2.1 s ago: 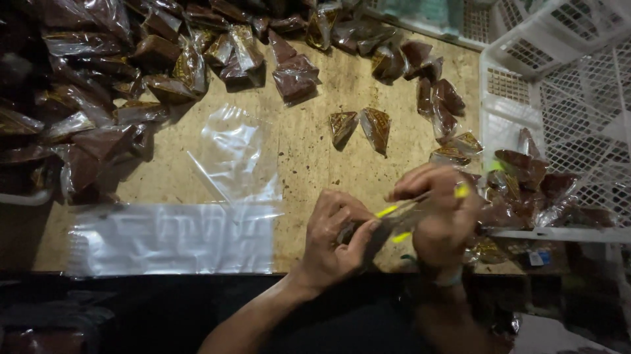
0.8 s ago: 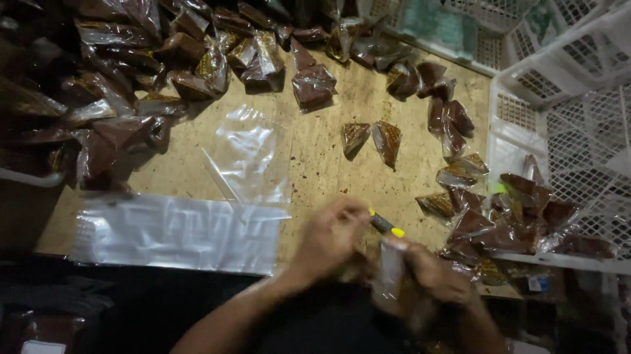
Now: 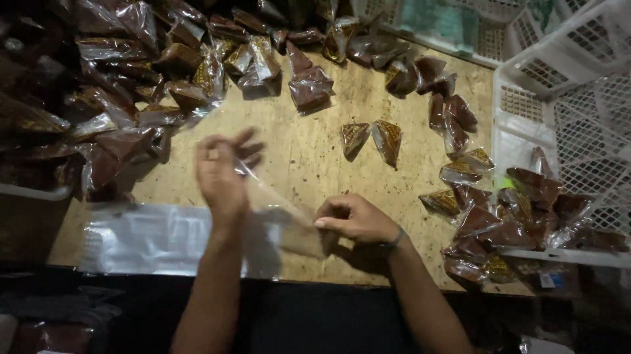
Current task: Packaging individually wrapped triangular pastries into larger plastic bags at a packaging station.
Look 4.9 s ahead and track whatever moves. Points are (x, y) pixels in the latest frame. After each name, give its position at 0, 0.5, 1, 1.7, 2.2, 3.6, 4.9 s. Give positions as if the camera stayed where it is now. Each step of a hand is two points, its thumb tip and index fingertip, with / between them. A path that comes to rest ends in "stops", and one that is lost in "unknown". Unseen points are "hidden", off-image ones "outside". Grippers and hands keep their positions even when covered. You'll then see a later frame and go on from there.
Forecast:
long clear plastic bag: (271, 197) (295, 158) (268, 151) (255, 162) (278, 153) (276, 155) (257, 177)
wrapped triangular pastry: (353, 139) (353, 139) (353, 139) (353, 139) (353, 139) (341, 151) hidden
wrapped triangular pastry: (386, 141) (386, 141) (386, 141) (386, 141) (386, 141) (362, 159) (338, 223)
wrapped triangular pastry: (440, 202) (440, 202) (428, 192) (412, 180) (389, 178) stops
left hand: (221, 143)/(220, 140) (325, 229)/(323, 222) (336, 213)/(327, 195) (322, 210)/(318, 206) (327, 207)/(316, 212) (339, 222)/(341, 215) (320, 235)/(338, 194)
right hand: (316, 228)/(314, 225) (348, 189)/(341, 167) (423, 154)/(446, 138) (460, 150)/(463, 153) (541, 179)/(563, 183) (347, 162)/(345, 135) (336, 237)/(337, 209)

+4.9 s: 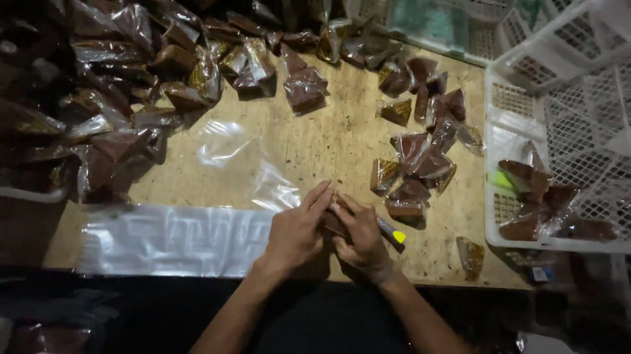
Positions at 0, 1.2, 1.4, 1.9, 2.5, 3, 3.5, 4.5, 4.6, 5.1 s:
long clear plastic bag: (251, 172) (301, 158) (303, 161) (300, 157) (299, 159) (301, 160) (293, 157) (307, 158) (307, 159) (303, 153)
wrapped triangular pastry: (384, 174) (384, 173) (383, 171) (323, 202) (360, 224) (342, 230) (325, 200) hidden hidden hidden
wrapped triangular pastry: (408, 147) (408, 147) (408, 147) (400, 142) (390, 135) (390, 135) (390, 135) (387, 132) (382, 131) (316, 176)
left hand: (315, 229)/(333, 188) (328, 220)/(320, 188) (345, 220)/(335, 196) (328, 215)/(320, 187) (330, 223)/(331, 195) (314, 216)/(295, 185) (343, 227)/(325, 166) (340, 206)/(334, 183) (338, 201)/(332, 176) (319, 187)/(319, 166)
right hand: (331, 232)/(332, 203) (363, 181)/(389, 158) (369, 178)/(386, 162) (393, 155)/(414, 138) (363, 239)/(372, 213) (351, 250)/(357, 222) (317, 218)/(326, 207) (377, 147)/(377, 128) (379, 141)/(387, 125) (398, 116)/(401, 103)

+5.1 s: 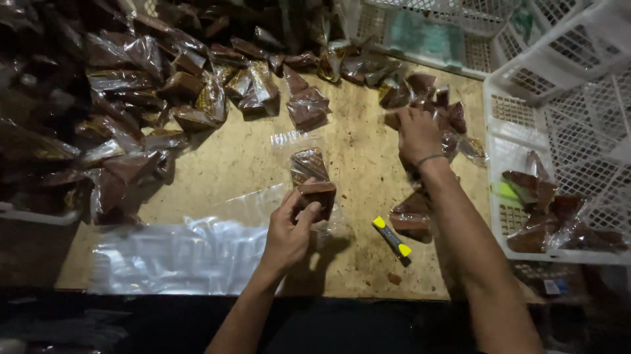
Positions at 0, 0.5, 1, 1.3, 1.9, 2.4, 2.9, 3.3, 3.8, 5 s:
long clear plastic bag: (307, 172) (307, 172) (310, 174) (310, 178) (320, 188) (316, 174) (313, 172) (313, 172) (313, 179) (320, 182)
wrapped triangular pastry: (318, 195) (331, 196) (364, 181) (338, 234) (338, 216) hidden hidden hidden hidden hidden
wrapped triangular pastry: (394, 120) (343, 184) (370, 174) (343, 247) hidden hidden hidden hidden hidden hidden
wrapped triangular pastry: (432, 177) (432, 177) (432, 177) (432, 177) (432, 177) (428, 178) (333, 214) (330, 214) (357, 259) hidden
wrapped triangular pastry: hidden hidden hidden hidden hidden hidden (423, 176) (374, 200) (358, 254) (329, 212)
left hand: (323, 204)/(322, 183) (331, 198)/(328, 183) (324, 218)/(326, 198) (317, 233)/(320, 211) (346, 258)/(356, 238) (326, 235)/(335, 219) (341, 219)/(341, 201) (310, 214)/(314, 199) (335, 232)/(329, 215) (337, 247)/(347, 241)
right hand: (399, 130)/(402, 117) (352, 197)/(346, 171) (371, 198)/(367, 159) (338, 257)/(362, 219) (347, 220)/(352, 205) (432, 197)/(426, 168) (400, 180)/(411, 170) (374, 203)/(390, 171) (354, 276)/(350, 245) (331, 214)/(333, 187)

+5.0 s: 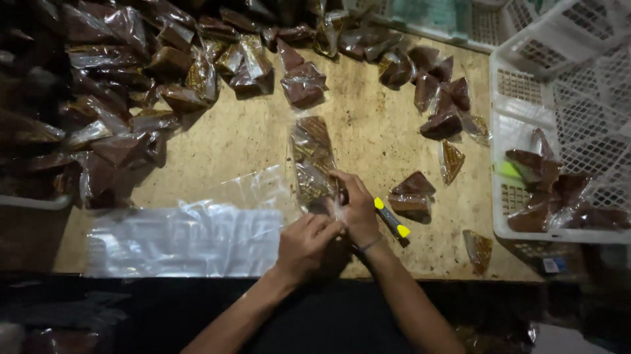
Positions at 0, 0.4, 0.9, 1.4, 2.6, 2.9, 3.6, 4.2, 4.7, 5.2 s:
yellow and grey stapler: (390, 218) (378, 203) (439, 165) stops
long clear plastic bag: (315, 165) (306, 156) (307, 158) (309, 160) (305, 156) (306, 160) (306, 158) (315, 170) (317, 167) (321, 174)
wrapped triangular pastry: (451, 160) (451, 160) (451, 160) (451, 160) (349, 210) (366, 205) (343, 235) (330, 214) hidden hidden
wrapped triangular pastry: (414, 185) (414, 185) (414, 185) (391, 169) (325, 216) (364, 219) (343, 246) hidden hidden hidden
wrapped triangular pastry: (410, 206) (410, 206) (410, 206) (402, 180) (403, 203) stops
left hand: (334, 232)/(344, 226) (321, 209)/(320, 198) (340, 229)/(340, 225) (349, 235)/(352, 215) (301, 212)/(303, 198) (332, 230)/(330, 198) (323, 234)/(326, 210) (338, 242)/(352, 222) (341, 229)/(354, 216) (350, 235)/(354, 231)
right hand: (327, 198)/(329, 170) (366, 229)/(368, 206) (440, 179)/(445, 163) (391, 183)/(404, 164) (347, 220)/(371, 205) (358, 225)/(373, 203) (344, 249)/(367, 217) (337, 243)/(360, 201) (357, 215)/(352, 193) (349, 220)/(354, 193)

